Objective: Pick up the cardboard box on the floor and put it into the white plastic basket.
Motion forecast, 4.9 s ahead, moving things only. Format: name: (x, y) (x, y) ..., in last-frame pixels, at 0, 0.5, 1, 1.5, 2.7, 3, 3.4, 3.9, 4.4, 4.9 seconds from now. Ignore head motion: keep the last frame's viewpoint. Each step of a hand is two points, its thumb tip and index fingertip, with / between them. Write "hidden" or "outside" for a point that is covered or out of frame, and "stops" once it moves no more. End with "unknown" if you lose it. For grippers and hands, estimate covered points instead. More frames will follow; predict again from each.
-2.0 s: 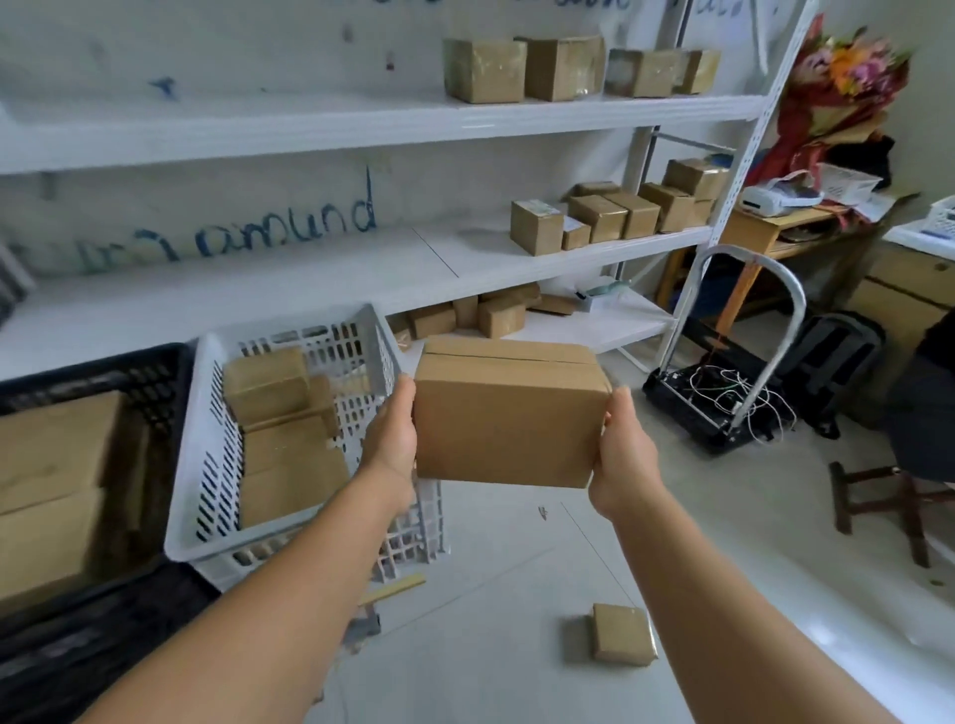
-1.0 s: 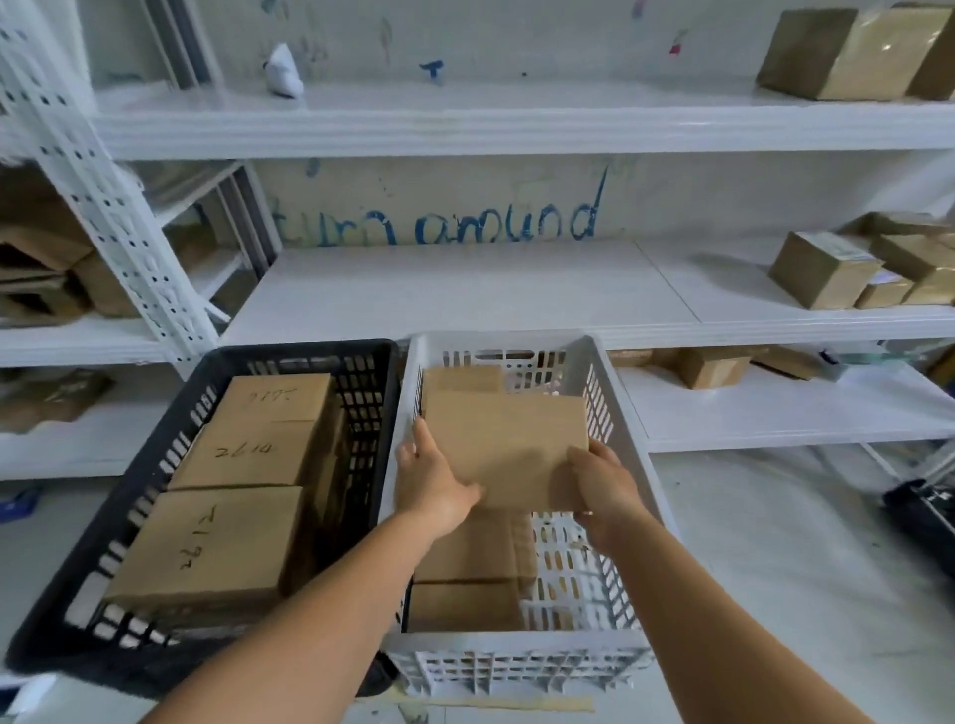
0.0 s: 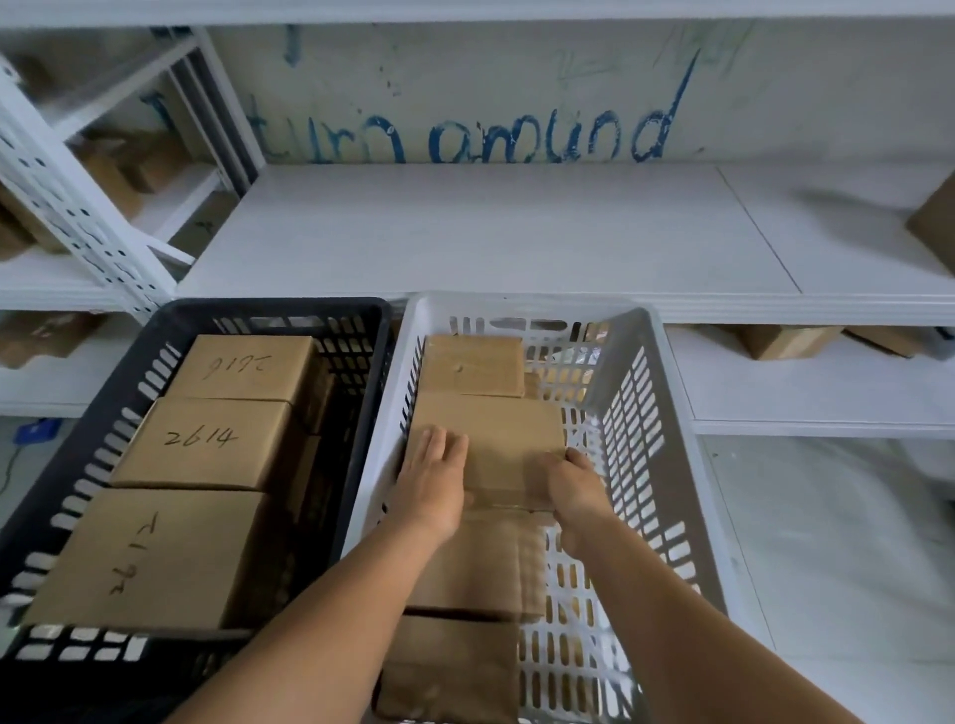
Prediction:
left hand: (460, 479)/(459, 420) (546, 563)/(520, 488) outside unknown
right hand: (545, 455)/(564, 447) (625, 556)/(620, 537) outside unknown

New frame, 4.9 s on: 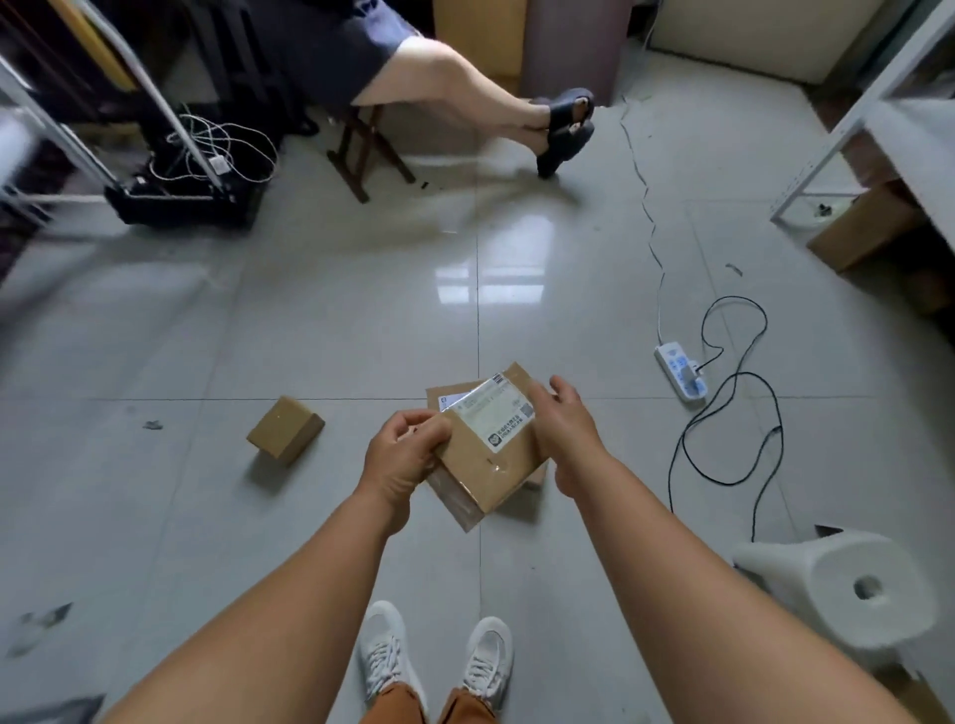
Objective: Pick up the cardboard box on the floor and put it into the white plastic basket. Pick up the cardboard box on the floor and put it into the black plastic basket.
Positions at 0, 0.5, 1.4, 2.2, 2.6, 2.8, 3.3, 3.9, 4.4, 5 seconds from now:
small taped box with barcode label: (488, 445) (270, 462) outside outside outside outside outside outside stops
left hand: (456, 428)/(447, 418) (125, 449)/(196, 443) unknown
right hand: (530, 378)/(548, 372) (317, 390)/(323, 383) outside outside outside outside outside outside outside (273, 420)/(259, 415)

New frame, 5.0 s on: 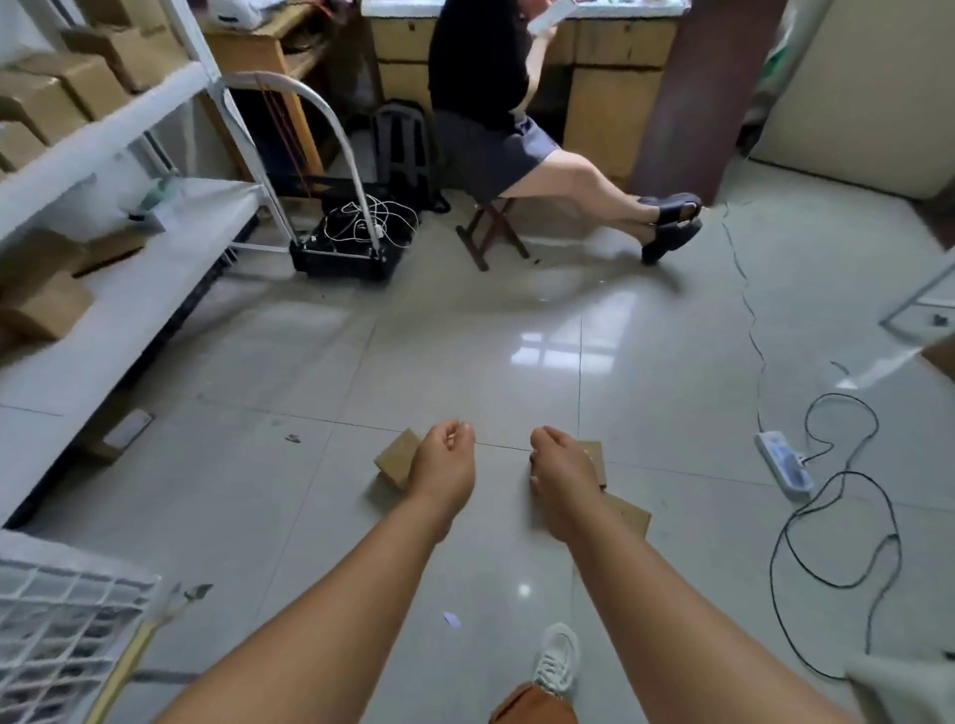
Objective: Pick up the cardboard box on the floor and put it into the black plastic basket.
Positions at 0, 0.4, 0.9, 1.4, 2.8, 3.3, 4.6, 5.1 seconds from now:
cardboard box marked 2615: (588, 463) (588, 463) (588, 463) (569, 460) (536, 345) (383, 337) hidden hidden
left hand: (463, 419)/(463, 423) (558, 410)/(565, 421) (544, 410)/(540, 419) (543, 442)/(534, 447) (456, 328)/(483, 354) (318, 374)/(313, 351) unknown
right hand: (534, 443)/(531, 438) (631, 420)/(625, 418) (615, 423)/(614, 428) (594, 450)/(603, 455) (602, 305)/(583, 336) (446, 310)/(435, 305) outside unknown

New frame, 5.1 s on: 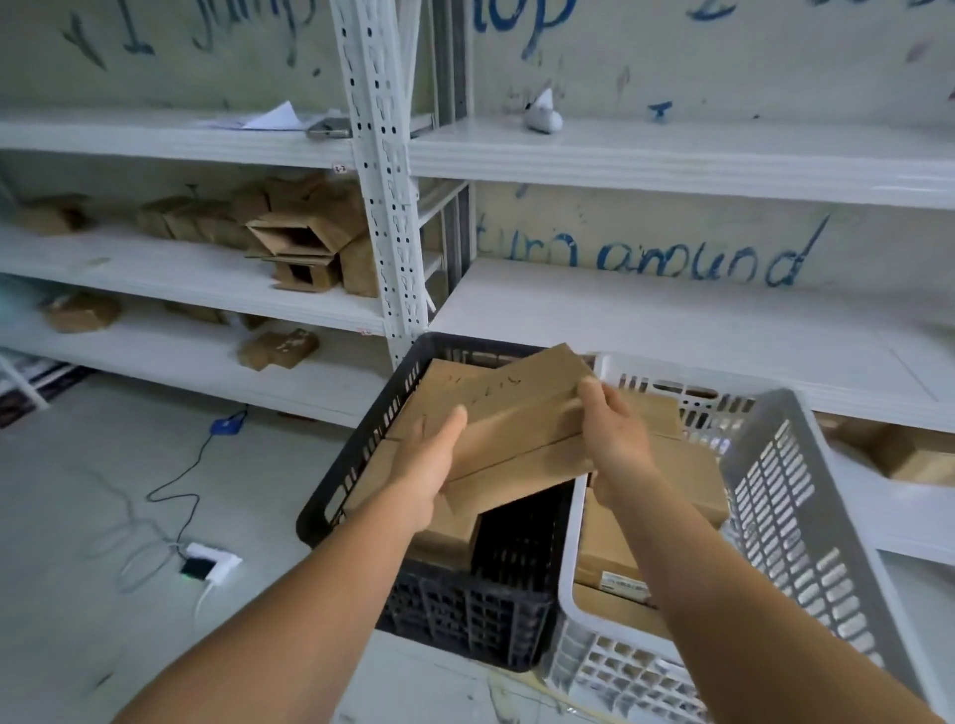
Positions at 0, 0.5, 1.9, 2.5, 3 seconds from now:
cardboard box marked 2615: (510, 428) (533, 401) (526, 395) (530, 394) (533, 404)
left hand: (469, 395)/(439, 412) (511, 406)/(498, 401) (498, 415)/(500, 412) (498, 416)/(514, 390) (521, 426)/(530, 411)
right hand: (588, 379)/(578, 381) (559, 357)/(587, 335) (511, 425)/(553, 421) (514, 429)/(547, 415) (522, 435)/(533, 453)

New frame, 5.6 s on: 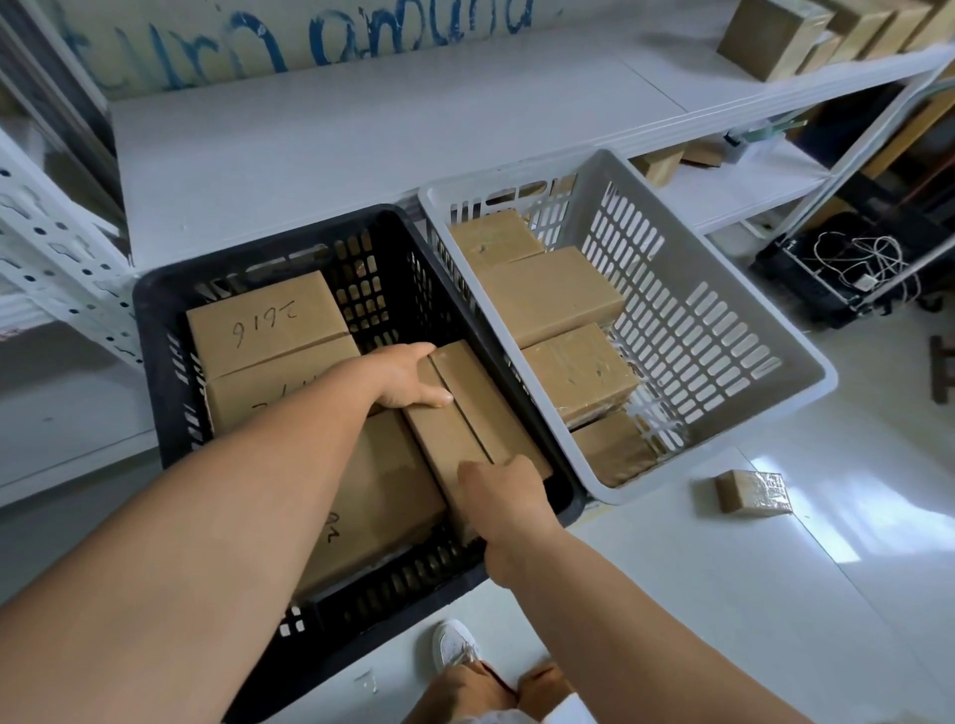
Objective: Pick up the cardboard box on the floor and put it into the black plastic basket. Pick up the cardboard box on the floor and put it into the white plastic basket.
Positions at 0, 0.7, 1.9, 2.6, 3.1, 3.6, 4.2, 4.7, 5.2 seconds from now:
left hand: (453, 396)/(430, 340) (440, 384)/(424, 374) (452, 389)/(462, 393) (931, 560)/(889, 556) outside outside (862, 433)/(840, 446) (761, 454)/(749, 469) (747, 456)/(732, 474)
right hand: (456, 469)/(470, 480) (445, 502)/(455, 427) (524, 437)/(532, 397) outside outside outside outside/(954, 464) (825, 473)/(819, 481) (796, 482)/(794, 490)

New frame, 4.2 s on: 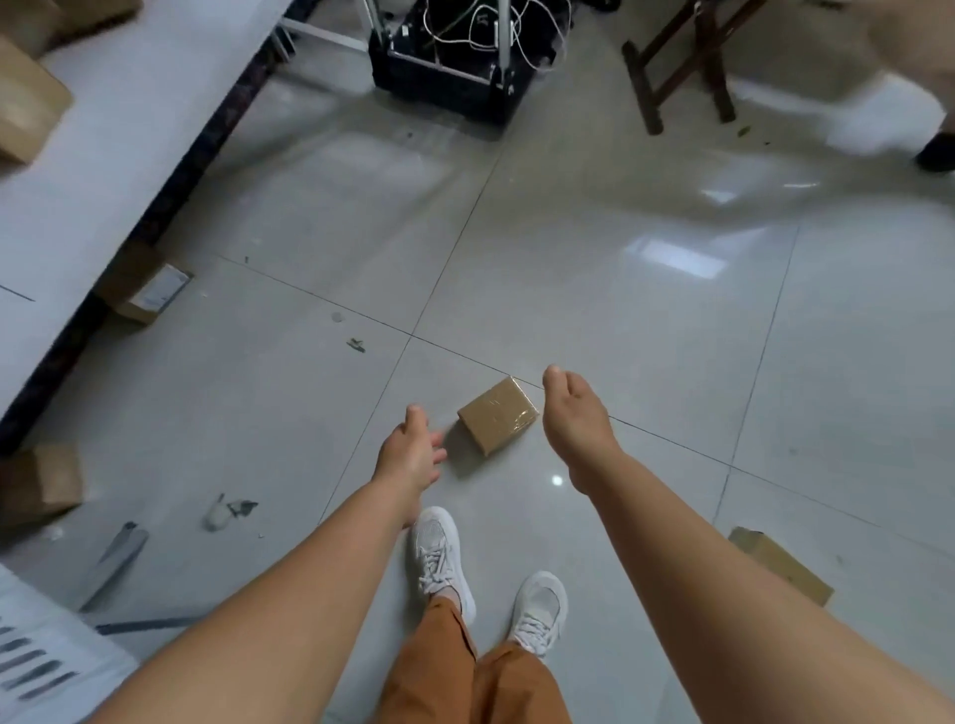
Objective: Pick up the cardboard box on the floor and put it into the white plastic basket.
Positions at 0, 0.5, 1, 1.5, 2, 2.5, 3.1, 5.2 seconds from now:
small glossy taped cardboard box: (497, 415) (497, 415) (495, 416) (502, 392) (473, 334) (188, 321) hidden outside
left hand: (416, 409)/(428, 420) (444, 401)/(453, 417) (452, 394)/(461, 414) (423, 368)/(458, 383) (375, 333)/(383, 333) outside unknown
right hand: (559, 365)/(543, 376) (516, 377)/(528, 378) (517, 385)/(530, 384) (563, 354)/(538, 386) (555, 311)/(540, 325) (316, 133)/(324, 189) unknown

